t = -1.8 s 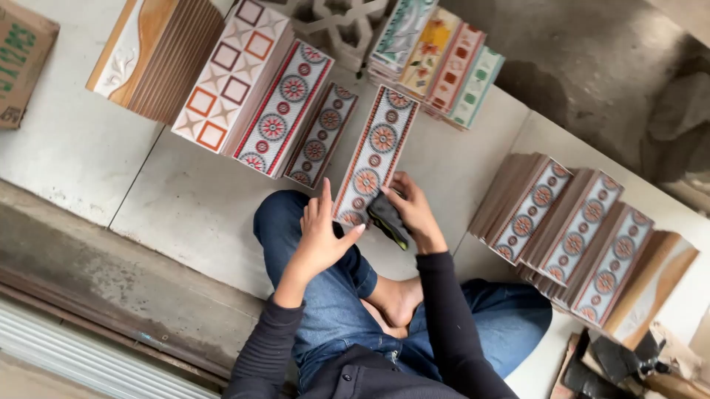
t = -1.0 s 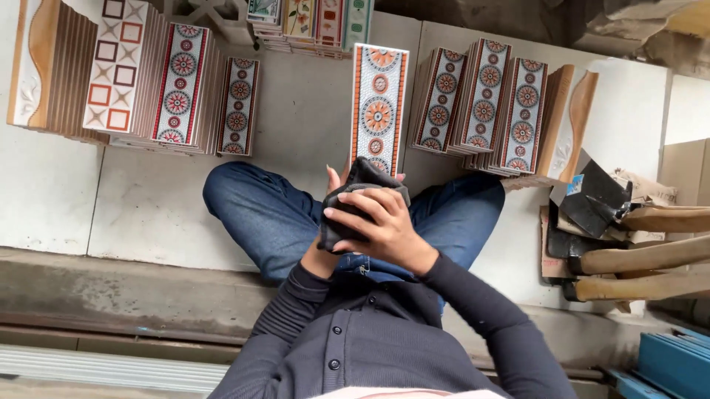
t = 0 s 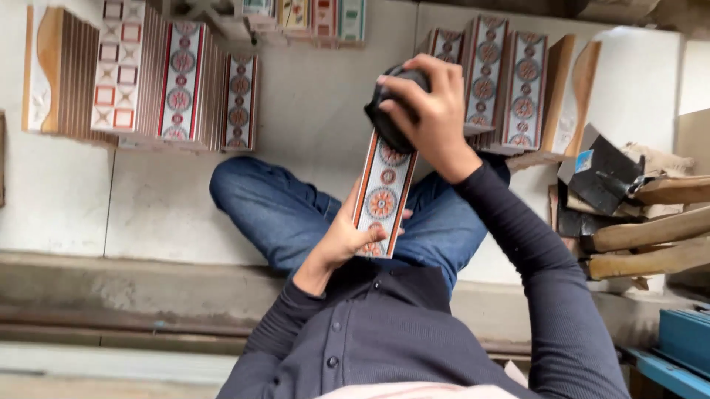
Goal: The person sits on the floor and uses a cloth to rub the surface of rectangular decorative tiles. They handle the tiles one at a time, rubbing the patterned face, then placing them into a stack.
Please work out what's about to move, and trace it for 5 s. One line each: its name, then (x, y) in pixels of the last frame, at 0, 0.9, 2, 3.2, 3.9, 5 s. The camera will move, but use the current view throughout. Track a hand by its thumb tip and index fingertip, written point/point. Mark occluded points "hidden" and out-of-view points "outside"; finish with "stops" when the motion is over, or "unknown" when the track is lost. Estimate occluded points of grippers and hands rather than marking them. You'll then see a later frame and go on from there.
dark cloth: (394, 105) (355, 143) (389, 80) (412, 162) (412, 170) (306, 154)
orange medallion border tile: (389, 168) (361, 134) (386, 155) (438, 66) (442, 69) (435, 74)
left hand: (384, 233)/(377, 174) (342, 179)/(363, 159) (385, 220)/(369, 161) (432, 89)/(420, 71) (429, 98)/(421, 70) (268, 144)/(234, 130)
right hand: (383, 95)/(384, 81) (356, 128)/(351, 121) (379, 73)/(377, 55) (415, 154)/(414, 141) (418, 154)/(428, 151) (293, 125)/(295, 123)

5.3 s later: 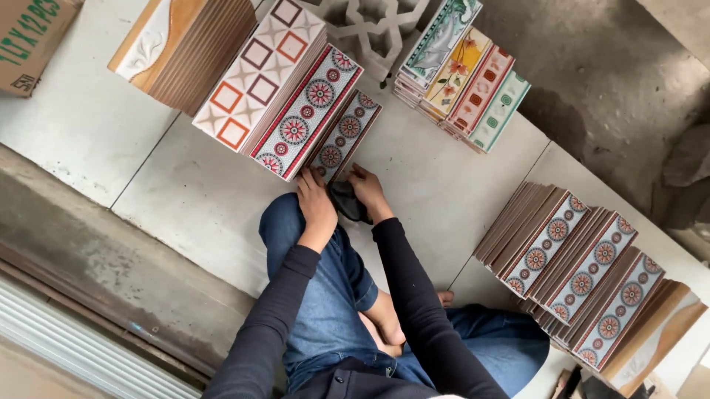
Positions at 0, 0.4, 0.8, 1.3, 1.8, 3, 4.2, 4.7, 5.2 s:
dark cloth: (347, 202) (342, 196) (345, 188) (431, 297) outside (562, 331) (487, 341) (481, 344) (472, 360)
orange medallion border tile: (341, 141) (342, 141) (340, 141) (415, 221) (467, 320) (480, 368) (467, 345) (472, 352) (459, 312)
left hand: (324, 188)/(312, 170) (321, 184)/(316, 173) (317, 185)/(317, 170) (375, 223)/(421, 222) (431, 310)/(483, 328) outside/(475, 351) (414, 349)/(461, 334) (420, 347)/(486, 343) (417, 319)/(467, 307)
right hand: (345, 172)/(352, 165) (346, 166)/(346, 165) (336, 157)/(346, 156) (415, 261)/(416, 249) (523, 390)/(534, 375) (533, 331)/(572, 334) (473, 340)/(500, 331) (469, 351)/(498, 336) (449, 349)/(467, 349)

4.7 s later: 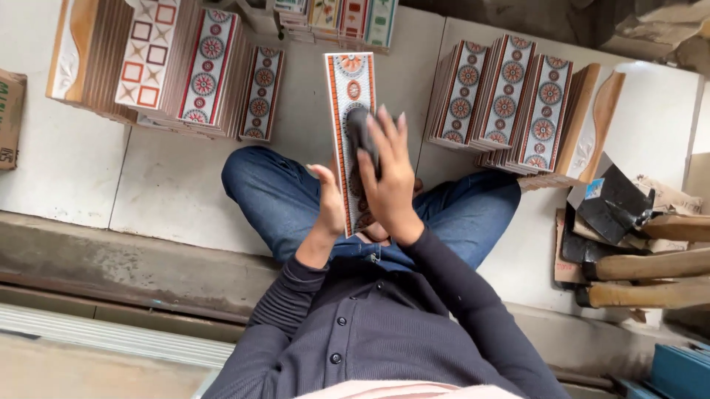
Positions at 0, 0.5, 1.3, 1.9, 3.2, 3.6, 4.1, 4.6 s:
dark cloth: (364, 139) (364, 155) (374, 152) (363, 191) (392, 105) (392, 106) (422, 101) (407, 141)
orange medallion border tile: (355, 144) (351, 133) (349, 130) (350, 139) (387, 179) (385, 178) (398, 174) (407, 153)
left hand: (310, 154)/(362, 131) (315, 149)/(359, 130) (310, 149)/(359, 122) (317, 168)/(359, 139) (387, 226)/(394, 176) (395, 230)/(394, 179) (408, 225)/(406, 169) (356, 151)/(407, 131)
right hand: (362, 151)/(368, 121) (351, 162)/(343, 137) (366, 164)/(359, 148) (361, 221)/(351, 202) (391, 124)/(380, 118) (388, 126)/(382, 115) (413, 115)/(408, 99) (395, 157)/(394, 138)

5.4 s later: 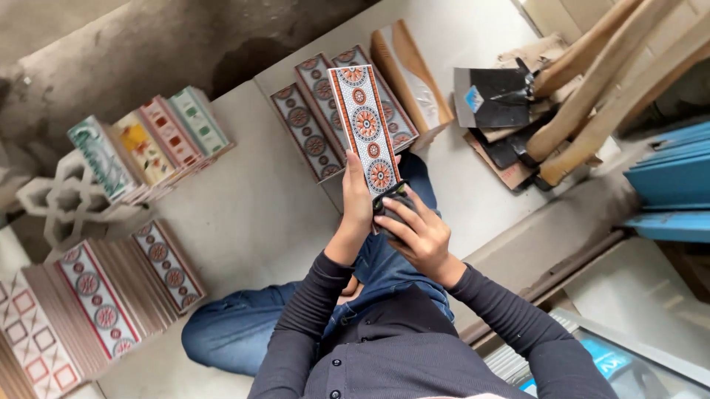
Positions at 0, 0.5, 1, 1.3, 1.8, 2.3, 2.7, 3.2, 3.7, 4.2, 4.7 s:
dark cloth: (390, 208) (449, 205) (393, 226) (345, 205) (336, 207) (337, 207) (329, 218) (252, 255) (263, 242) hidden hidden
orange medallion border tile: (369, 137) (405, 124) (366, 123) (301, 126) (303, 132) stops
orange medallion border tile: (167, 265) (167, 265) (167, 265) (167, 265) (167, 265) (167, 265) (167, 265) (167, 265) (156, 253) (359, 155) (413, 186)
left hand: (360, 156)/(373, 135) (381, 144)/(386, 132) (352, 134)/(339, 121) (291, 136)/(279, 131) (298, 141)/(288, 138) (299, 145)/(286, 136) (250, 200)/(233, 193) (197, 271)/(168, 268) (176, 272)/(171, 269) (363, 211)/(347, 183) (407, 223)/(393, 189)
right hand: (385, 239)/(374, 218) (471, 185)/(465, 176) (391, 189)/(388, 188) (335, 191)/(334, 178) (330, 189)/(334, 183) (329, 189)/(333, 182) (323, 196)/(326, 195) (235, 242)/(239, 240) (248, 224)/(251, 221) (361, 183)/(356, 173) (410, 211)/(414, 201)

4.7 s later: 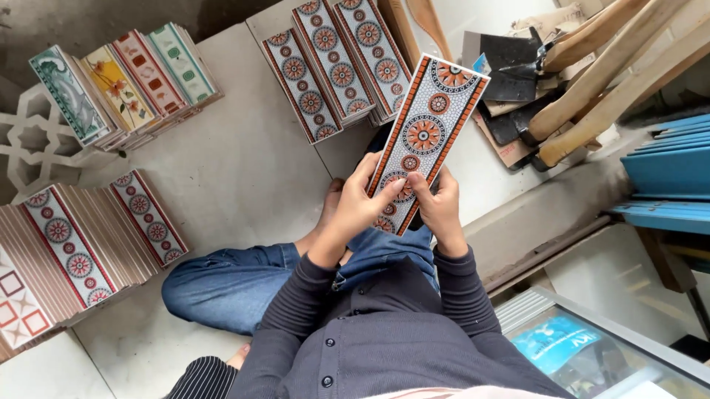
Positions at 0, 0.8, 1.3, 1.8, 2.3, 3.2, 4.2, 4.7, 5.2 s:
dark cloth: hidden (389, 162) (367, 186) (355, 193) (359, 189) (352, 104) (342, 216) (330, 224) (293, 233)
orange medallion border tile: (420, 144) (386, 143) (373, 135) (344, 115) (320, 123) (371, 176) (280, 186) (259, 179) (297, 172)
left hand: (411, 183)/(399, 146) (355, 179)/(375, 169) (322, 166)/(368, 154) (323, 152)/(363, 131) (296, 157)/(340, 135) (381, 229)/(373, 188) (298, 214)/(298, 196) (278, 213)/(277, 191) (286, 212)/(323, 182)
right hand: (414, 172)/(418, 162) (377, 191)/(366, 168) (363, 219)/(349, 179) (351, 215)/(341, 197) (363, 206)/(349, 195) (360, 111)/(343, 94) (342, 196)/(333, 178) (321, 218)/(321, 194) (293, 261)/(272, 238)

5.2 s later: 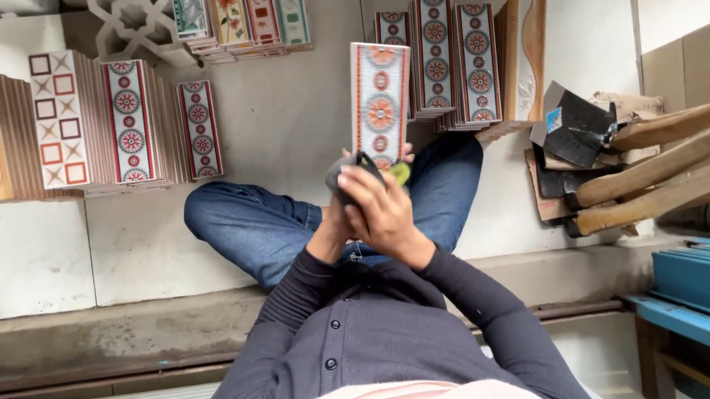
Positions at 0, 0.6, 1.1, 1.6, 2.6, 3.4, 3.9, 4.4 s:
dark cloth: (361, 180) (383, 185) (391, 159) (391, 161) (254, 167) (255, 158) (326, 168) (336, 196)
orange medallion border tile: (379, 131) (363, 105) (390, 63) (393, 61) (390, 69) stops
red medallion border tile: (201, 129) (201, 129) (201, 129) (201, 129) (201, 129) (205, 129) (268, 127) (343, 152)
left hand: (352, 164)/(390, 154) (352, 122)/(359, 133) (383, 71)/(371, 62) (381, 77)/(374, 63) (212, 169)/(203, 163) (235, 174)/(213, 157) (254, 153)/(295, 132) (322, 159)/(368, 149)
right hand: (348, 205)/(340, 176) (379, 165)/(379, 166) (398, 135)/(394, 136) (392, 136)/(393, 139) (218, 148)/(233, 144) (224, 138)/(235, 139) (299, 145)/(297, 139) (330, 225)/(315, 205)

